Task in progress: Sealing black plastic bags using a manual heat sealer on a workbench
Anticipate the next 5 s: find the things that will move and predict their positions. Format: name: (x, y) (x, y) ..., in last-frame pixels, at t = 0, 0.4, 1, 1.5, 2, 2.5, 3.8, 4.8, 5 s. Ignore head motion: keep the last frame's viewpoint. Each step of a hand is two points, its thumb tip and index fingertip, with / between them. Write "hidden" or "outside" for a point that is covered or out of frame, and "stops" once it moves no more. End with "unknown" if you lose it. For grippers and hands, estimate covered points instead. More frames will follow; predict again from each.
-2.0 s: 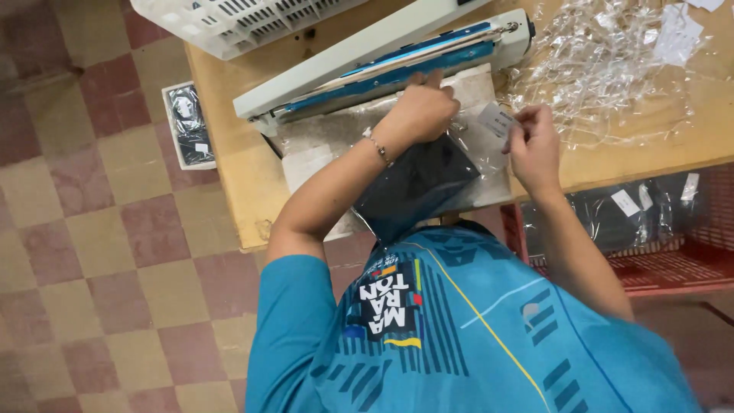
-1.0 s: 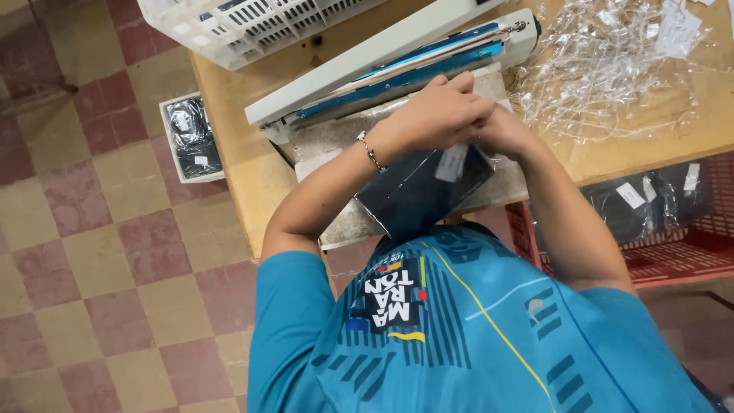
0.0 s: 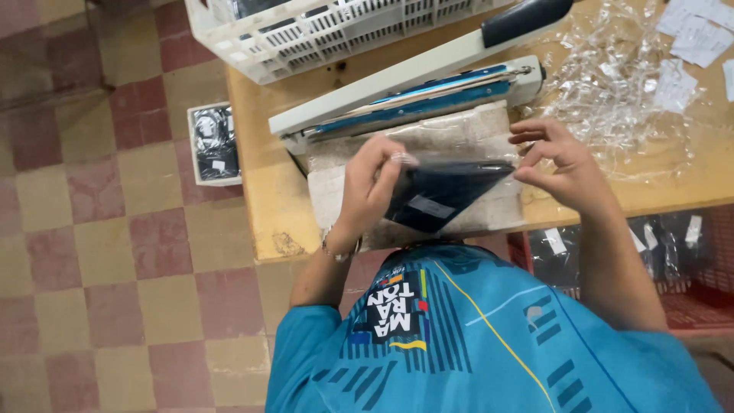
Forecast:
black folded item in clear plastic bag: (445, 193) (427, 219) (416, 179) (414, 172) (409, 163) (408, 161) stops
small white paper label: (430, 206) (431, 205) (433, 203) (428, 192) (425, 182) (423, 181) (435, 177) (421, 173) (421, 173)
manual heat sealer with black-handled lever: (422, 67) (422, 67) (422, 67) (422, 67) (422, 67) (422, 67) (414, 77) (408, 88) (407, 88)
left hand: (402, 154)/(411, 159) (337, 206)/(346, 212) (341, 133)/(337, 139) (348, 130)/(343, 131) (341, 121)/(334, 128) (340, 120)/(335, 131) (448, 158)/(428, 110) (373, 168)/(351, 153) (361, 189)/(351, 195)
right hand: (509, 177)/(516, 172) (488, 188)/(500, 181) (441, 108)/(445, 101) (445, 96)/(445, 95) (443, 86)/(445, 88) (444, 87)/(452, 95) (399, 64)/(424, 64) (398, 78)/(424, 72) (397, 78)/(422, 72)

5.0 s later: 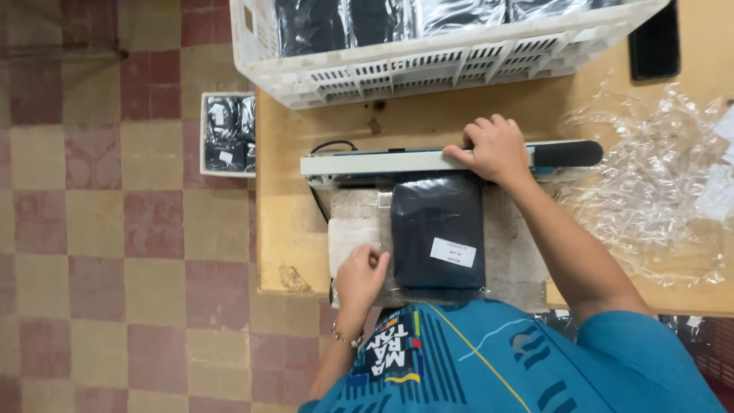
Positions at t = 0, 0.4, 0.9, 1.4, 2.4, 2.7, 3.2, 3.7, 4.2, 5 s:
left hand: (388, 255)/(376, 258) (389, 262)/(380, 250) (384, 255)/(385, 258) (427, 233)/(413, 216) (432, 224)/(424, 216) (429, 224)/(420, 215) (430, 225)/(419, 217) (430, 225)/(419, 215) (426, 226)/(418, 218) (435, 229)/(420, 214)

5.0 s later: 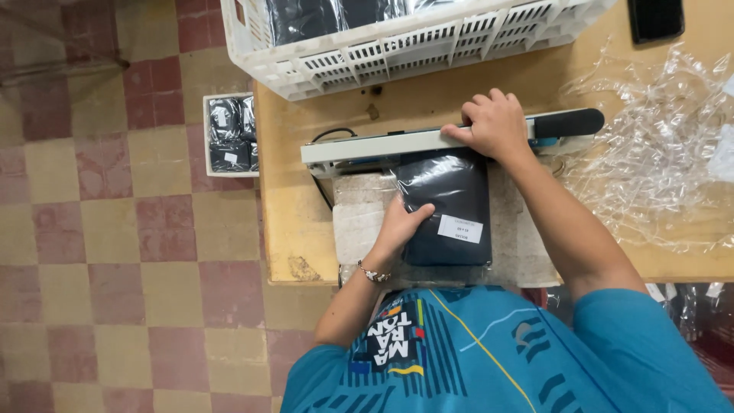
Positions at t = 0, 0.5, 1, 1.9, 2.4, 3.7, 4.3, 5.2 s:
black folded item in clear plastic bag: (444, 209) (442, 210) (442, 210) (440, 207) (440, 212) (444, 204) (448, 202) (464, 260)
small white paper label: (460, 229) (456, 231) (457, 228) (455, 226) (453, 230) (458, 229) (460, 223) (468, 286)
manual heat sealer with black-handled lever: (452, 138) (450, 137) (451, 134) (452, 133) (453, 135) (465, 120) (469, 120) (464, 132)
left hand: (438, 205)/(423, 191) (435, 204)/(426, 195) (441, 204)/(428, 191) (432, 207)/(426, 192) (431, 209)/(423, 191) (442, 211)/(430, 195) (454, 151)/(445, 115) (488, 212)/(483, 206)
right hand: (441, 127)/(470, 122) (441, 126)/(469, 120) (441, 124)/(469, 118) (441, 122)/(467, 119) (456, 114)/(475, 114) (470, 146)/(479, 142) (481, 127)/(477, 130) (522, 207)/(511, 208)

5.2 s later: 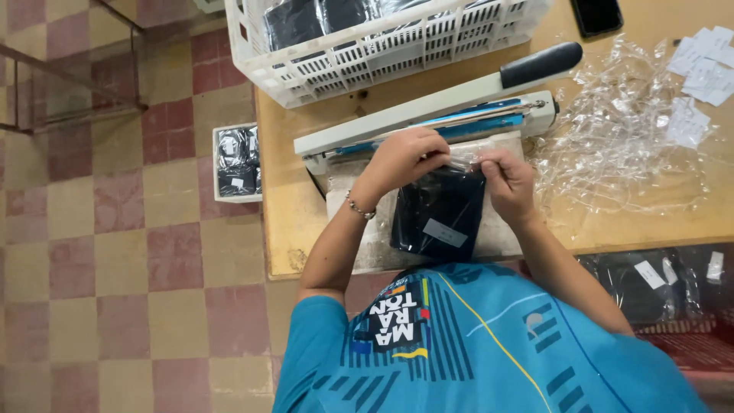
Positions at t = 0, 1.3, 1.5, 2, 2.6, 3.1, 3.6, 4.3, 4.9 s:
black folded item in clear plastic bag: (438, 210) (438, 214) (440, 215) (442, 217) (445, 217) (445, 217) (428, 215) (422, 214) (430, 191)
small white paper label: (444, 233) (471, 199) (472, 199) (470, 200) (472, 202) (472, 201) (452, 231) (435, 239) (448, 212)
left hand: (451, 157)/(447, 153) (381, 169)/(378, 183) (391, 162)/(387, 165) (390, 154)/(385, 157) (385, 156)/(382, 159) (381, 159)/(379, 171) (372, 192)/(371, 190) (367, 164)/(362, 163) (437, 168)/(420, 152)
right hand: (485, 158)/(477, 161) (402, 198)/(400, 167) (401, 200)/(396, 170) (393, 208)/(394, 169) (396, 209)/(398, 170) (396, 209)/(397, 170) (420, 196)/(428, 158) (453, 159)/(457, 157) (463, 117)/(480, 127)

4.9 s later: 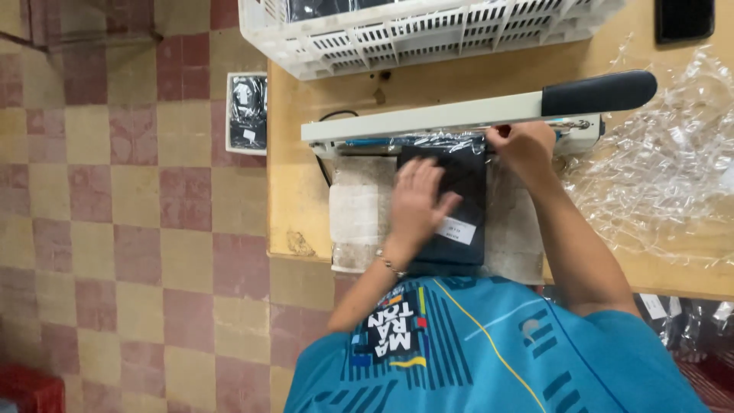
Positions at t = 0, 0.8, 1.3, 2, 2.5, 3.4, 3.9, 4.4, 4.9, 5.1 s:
small white paper label: (456, 231) (467, 218) (468, 219) (467, 219) (457, 214) stops
manual heat sealer with black-handled lever: (477, 111) (477, 111) (457, 120) (453, 120) stops
left hand: (453, 189)/(438, 166) (482, 198)/(469, 148) (479, 196)/(469, 152) (479, 200)/(467, 154) (401, 195)/(395, 197) (431, 180)/(413, 179) (434, 191)/(424, 174) stops
right hand: (495, 123)/(512, 137) (489, 149)/(493, 145) (464, 97)/(494, 96) (461, 101)/(491, 97) stops

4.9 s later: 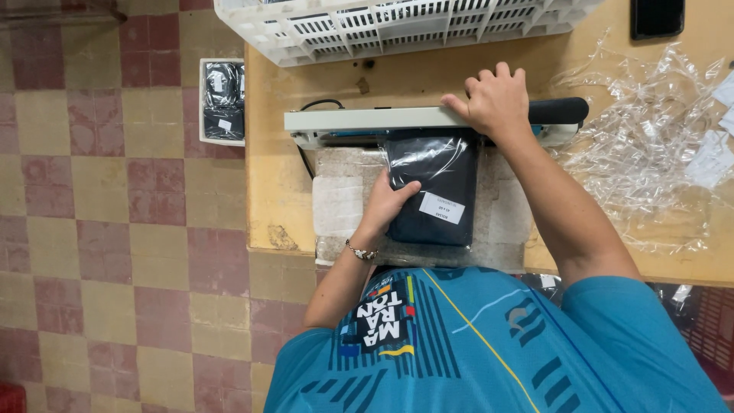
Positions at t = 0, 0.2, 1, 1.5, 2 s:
black folded item in clear plastic bag: (431, 189) (431, 189) (417, 190) (417, 216) (507, 234)
small white paper label: (442, 208) (441, 208) (422, 211) (419, 254) (492, 284)
manual heat sealer with black-handled lever: (436, 117) (437, 117) (435, 116) (454, 115) (442, 107)
left hand: (418, 185)/(408, 169) (419, 184)/(408, 169) (400, 186)/(391, 168) (397, 237)/(388, 211) (458, 253)/(462, 224)
right hand: (441, 97)/(472, 93) (442, 98)/(473, 94) (441, 97)/(472, 93) (444, 95)/(477, 82) (519, 281)/(532, 273)

